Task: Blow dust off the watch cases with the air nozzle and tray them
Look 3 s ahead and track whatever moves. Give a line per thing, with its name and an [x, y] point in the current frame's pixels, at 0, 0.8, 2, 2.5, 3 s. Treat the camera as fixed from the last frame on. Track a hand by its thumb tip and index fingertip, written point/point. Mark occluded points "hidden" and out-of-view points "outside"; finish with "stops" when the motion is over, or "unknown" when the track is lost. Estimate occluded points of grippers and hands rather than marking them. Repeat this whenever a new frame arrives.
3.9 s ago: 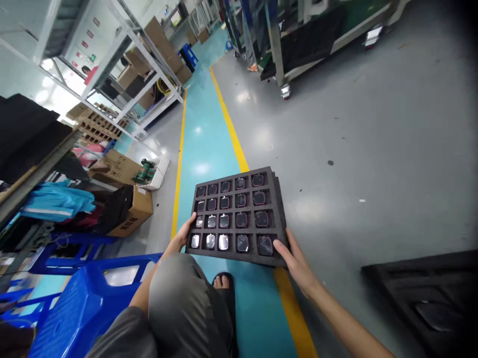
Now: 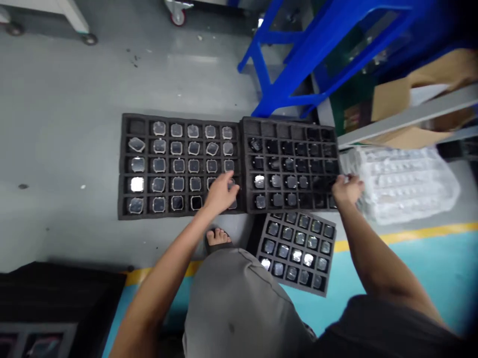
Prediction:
black foam tray of silver watch cases: [181, 166] [184, 171] [147, 165] [133, 62] [149, 160]
left hand: [230, 185]/[229, 171] [126, 180]/[131, 185] [65, 178]/[77, 181] outside [51, 174]/[71, 183]

